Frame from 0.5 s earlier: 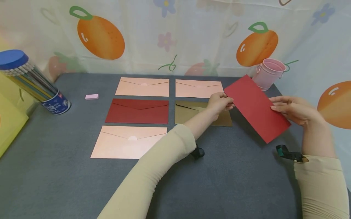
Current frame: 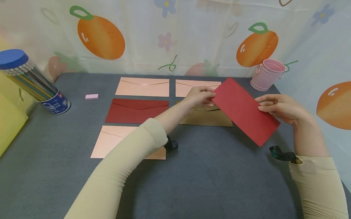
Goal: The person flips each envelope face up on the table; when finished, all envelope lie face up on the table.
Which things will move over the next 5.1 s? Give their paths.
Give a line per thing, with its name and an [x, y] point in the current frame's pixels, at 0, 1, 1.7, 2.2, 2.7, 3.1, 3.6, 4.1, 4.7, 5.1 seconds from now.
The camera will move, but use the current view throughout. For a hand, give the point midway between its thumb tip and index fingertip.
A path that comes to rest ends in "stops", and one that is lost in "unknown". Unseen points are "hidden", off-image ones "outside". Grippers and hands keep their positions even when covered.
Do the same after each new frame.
red envelope: [246, 112] [223, 115] [208, 105] [200, 101] [200, 99] [200, 97] [200, 103] [198, 109] [205, 123] [208, 137]
left hand: [212, 94] [190, 104] [173, 104] [167, 104] [165, 103] [165, 102] [162, 100] [161, 104] [170, 113] [173, 124]
right hand: [252, 104] [231, 103] [236, 95] [230, 101] [231, 100] [232, 100] [228, 101] [227, 103] [226, 111] [229, 123]

